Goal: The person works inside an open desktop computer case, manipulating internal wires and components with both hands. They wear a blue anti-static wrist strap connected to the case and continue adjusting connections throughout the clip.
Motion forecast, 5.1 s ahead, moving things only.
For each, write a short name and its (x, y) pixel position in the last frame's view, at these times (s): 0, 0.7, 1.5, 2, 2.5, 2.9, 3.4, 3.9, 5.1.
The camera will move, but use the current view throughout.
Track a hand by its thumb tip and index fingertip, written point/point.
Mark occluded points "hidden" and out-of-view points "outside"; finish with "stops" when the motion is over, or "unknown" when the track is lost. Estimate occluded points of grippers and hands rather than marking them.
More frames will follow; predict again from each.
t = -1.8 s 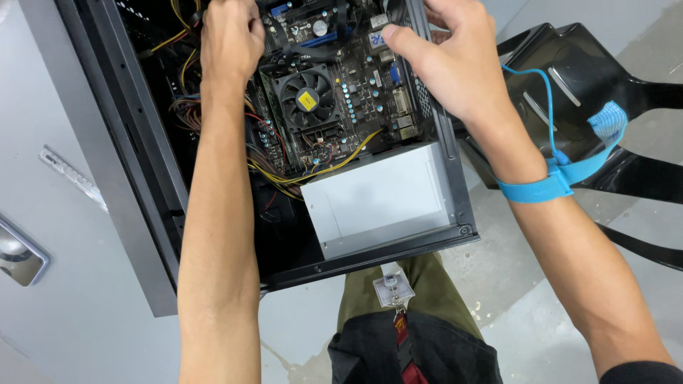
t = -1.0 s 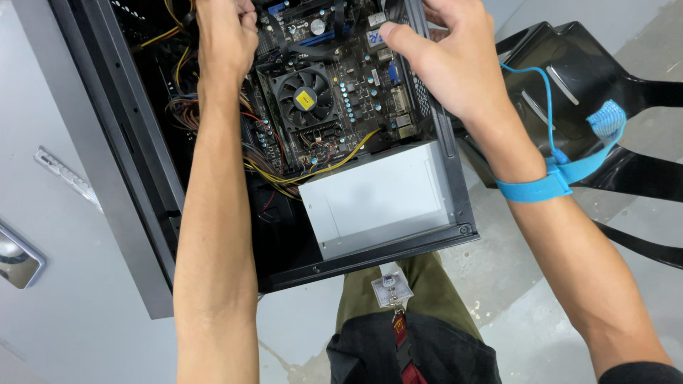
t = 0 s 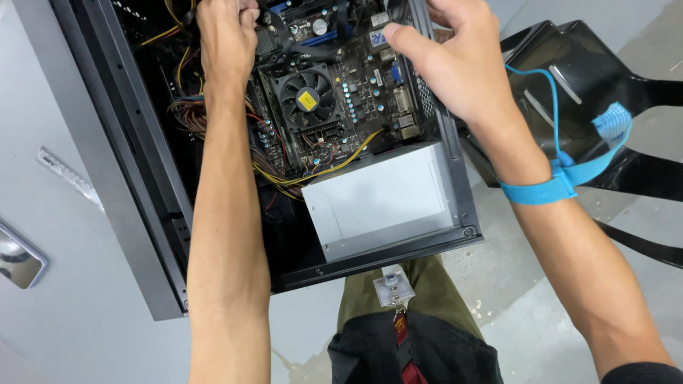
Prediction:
left hand: (244, 11)/(254, 11) (245, 15)/(256, 8) (235, 22)/(252, 1) (243, 12)/(250, 11) (236, 22)/(246, 20) (236, 30)/(250, 12) (251, 9)/(250, 13) (240, 23)/(255, 16) (231, 24)/(251, 24)
right hand: (392, 31)/(410, 36) (390, 32)/(414, 40) (393, 28)/(412, 33) (392, 29)/(417, 37) (392, 31)/(401, 34) (396, 31)/(407, 31) (393, 29)/(400, 25) (394, 28)/outside (393, 28)/outside

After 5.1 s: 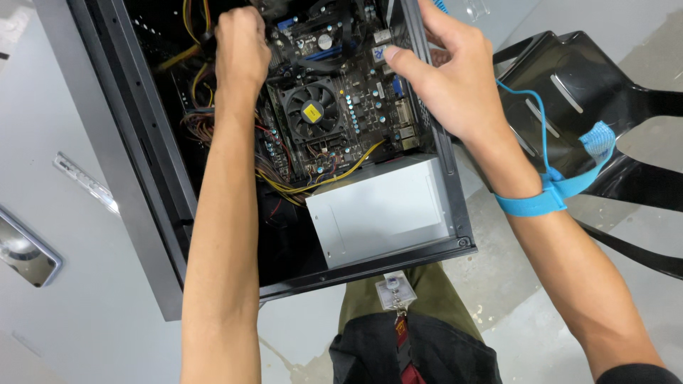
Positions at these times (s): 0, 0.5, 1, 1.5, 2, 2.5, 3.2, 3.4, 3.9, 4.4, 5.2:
flat black SATA cable: (317, 65) (317, 66) (319, 67) (320, 67) (322, 71) (323, 70) (325, 72) (325, 74) (317, 65) (340, 70) (345, 77)
left hand: (240, 40)/(258, 40) (241, 47)/(261, 37) (249, 41)/(262, 34) (258, 38)/(267, 33) (256, 41)/(269, 49) (261, 44)/(262, 37) (264, 39)/(273, 31) (263, 41)/(272, 36) (274, 44)/(276, 48) (319, 69)/(325, 72) (326, 58)/(322, 64)
right hand: (391, 53)/(386, 23) (393, 53)/(391, 37) (391, 55)/(390, 34) (396, 54)/outside (396, 56)/outside (397, 51)/outside (397, 49)/outside (397, 51)/outside (377, 41)/outside (384, 60)/(407, 5) (389, 64)/outside

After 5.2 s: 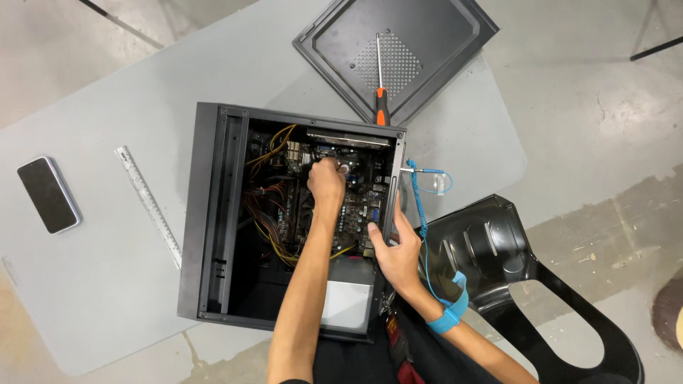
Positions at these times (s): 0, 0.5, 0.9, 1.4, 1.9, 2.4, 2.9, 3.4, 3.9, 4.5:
flat black SATA cable: (350, 186) (347, 184) (347, 183) (348, 184) (349, 183) (352, 183) (349, 182) (349, 183) (340, 180) (349, 169)
right hand: (371, 226)/(397, 193) (371, 223)/(396, 192) (372, 223)/(396, 192) (372, 223)/(397, 191) (375, 222)/(399, 190) (376, 224)/(400, 193) (375, 223)/(399, 192) (376, 225)/(399, 193) (347, 182)/(350, 189) (362, 168)/(362, 168)

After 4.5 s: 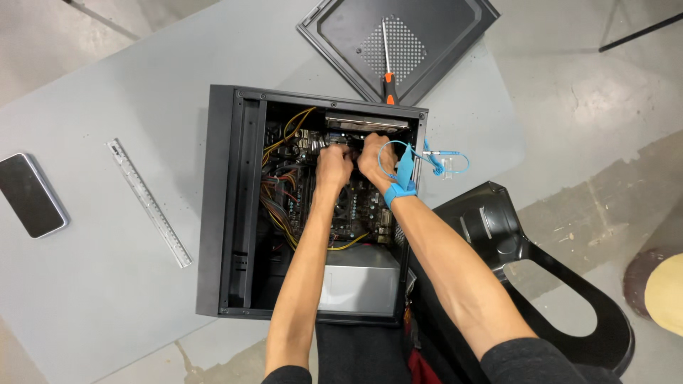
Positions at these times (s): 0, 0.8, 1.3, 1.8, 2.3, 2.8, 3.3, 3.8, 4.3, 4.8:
right hand: (370, 155)/(370, 155) (369, 162)/(371, 159) (361, 164)/(362, 163) (361, 159)/(360, 161) (363, 160)/(362, 161) (361, 161)/(362, 161) (364, 159)/(364, 160) (363, 160)/(361, 163) (362, 159)/(360, 163) (355, 157)/(360, 158)

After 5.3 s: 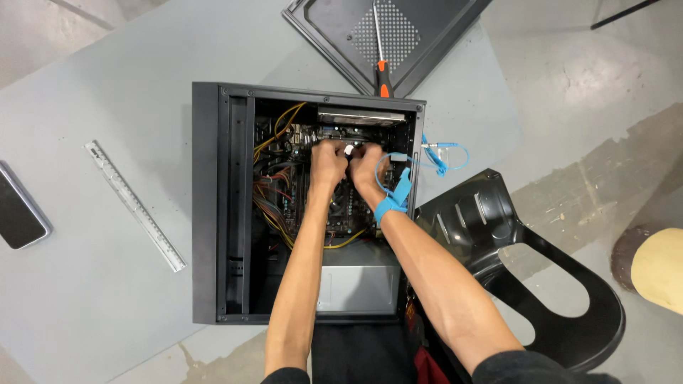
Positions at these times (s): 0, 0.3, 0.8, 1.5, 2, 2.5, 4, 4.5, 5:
right hand: (353, 151)/(355, 154) (351, 155)/(353, 159) (356, 155)/(355, 156) (358, 154)/(355, 157) (357, 155)/(355, 157) (357, 155)/(354, 158) (358, 151)/(356, 153) (363, 146)/(355, 148) (424, 174)/(435, 148)

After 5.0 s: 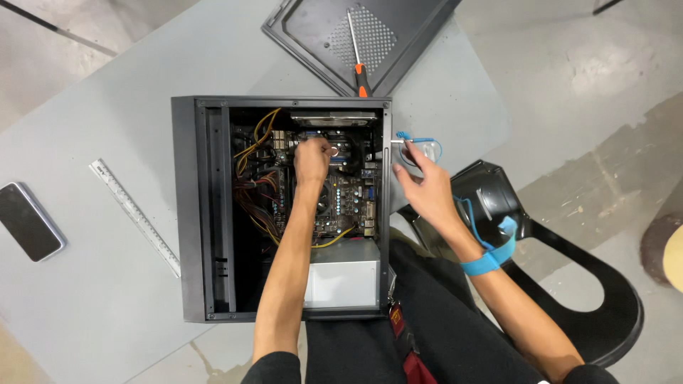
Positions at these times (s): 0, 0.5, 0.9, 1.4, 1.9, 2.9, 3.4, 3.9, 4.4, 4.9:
right hand: (396, 167)/(406, 141) (398, 174)/(393, 152) (395, 172)/(393, 152) (385, 174)/(390, 151) (385, 175)/(390, 150) stops

